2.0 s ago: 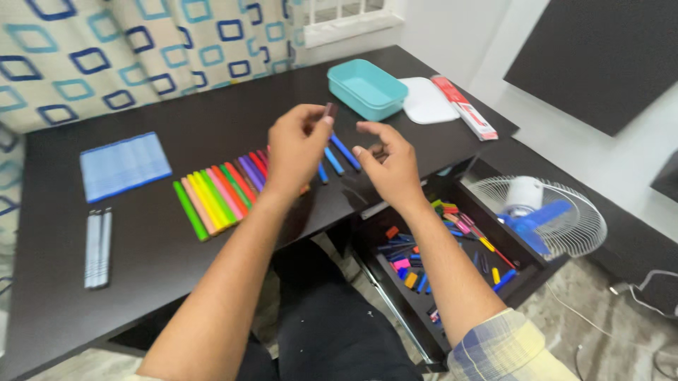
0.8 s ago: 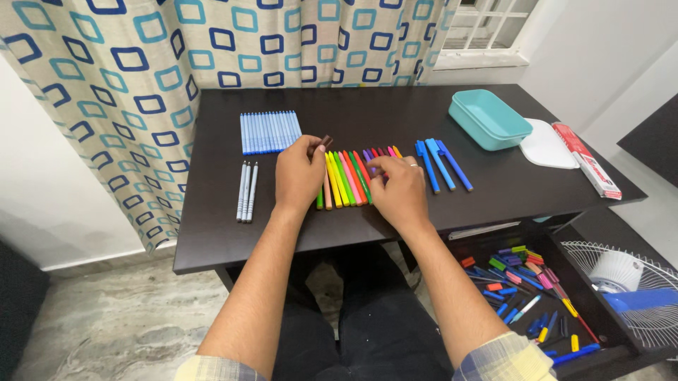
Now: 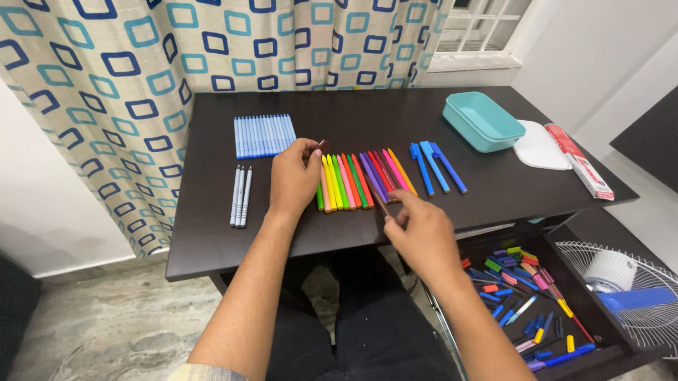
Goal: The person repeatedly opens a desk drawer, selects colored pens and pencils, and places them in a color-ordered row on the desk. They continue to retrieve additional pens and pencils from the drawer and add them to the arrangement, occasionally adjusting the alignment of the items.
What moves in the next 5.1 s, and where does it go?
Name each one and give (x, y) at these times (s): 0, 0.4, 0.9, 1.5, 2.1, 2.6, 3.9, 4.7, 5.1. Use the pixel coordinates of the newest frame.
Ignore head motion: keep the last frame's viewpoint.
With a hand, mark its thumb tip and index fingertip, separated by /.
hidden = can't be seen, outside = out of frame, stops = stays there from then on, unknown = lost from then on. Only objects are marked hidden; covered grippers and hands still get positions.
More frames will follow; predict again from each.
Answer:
brown pen cap: (323, 146) (320, 145) (321, 147) (309, 139) (308, 144) (303, 144) (309, 148) stops
brown pen: (380, 203) (384, 114) (359, 127) (350, 148) (343, 152) (338, 152) (337, 153) (335, 157) (334, 157)
left hand: (318, 151)/(318, 147) (317, 150)/(316, 146) (315, 153)/(315, 146) (305, 146)/(302, 138) stops
right hand: (389, 217)/(392, 194) (399, 139)/(405, 120) (384, 153)/(382, 146) (385, 157)/(382, 150) (379, 159)/(377, 151) (374, 159)/(374, 151) (374, 161)/(373, 151) (371, 168)/(365, 159) (372, 172)/(362, 161)

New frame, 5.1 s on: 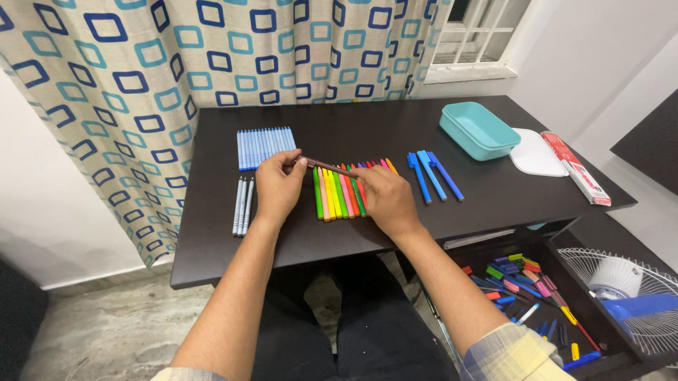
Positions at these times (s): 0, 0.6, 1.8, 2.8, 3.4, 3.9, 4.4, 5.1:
brown pen cap: (303, 160) (373, 137) (406, 155) (420, 159) stops
brown pen: (329, 167) (392, 150) (410, 172) (423, 179) stops
left hand: (304, 160)/(299, 150) (306, 166)/(300, 148) (337, 170)/(326, 165) (394, 138)/(388, 136) (564, 218)/(559, 206) (564, 281)/(567, 274) (499, 290)/(501, 286) (498, 295)/(498, 291)
right hand: (364, 181)/(354, 170) (412, 168)/(413, 160) (410, 188)/(414, 182) (468, 174)/(469, 174) (585, 236)/(586, 237) (578, 284)/(580, 283) (544, 305)/(547, 301) (518, 322)/(520, 298)

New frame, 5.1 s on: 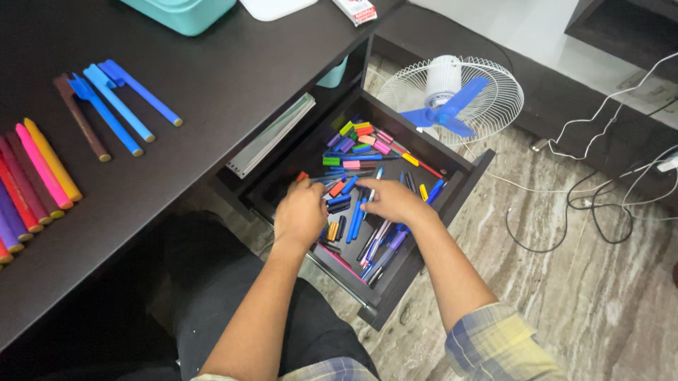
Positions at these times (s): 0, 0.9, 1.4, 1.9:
white and light blue pen: (374, 187) (373, 196) (371, 204) (374, 210)
right hand: (361, 209)/(356, 181) (380, 187)/(379, 164) (382, 190)/(365, 180) (373, 189)/(376, 172)

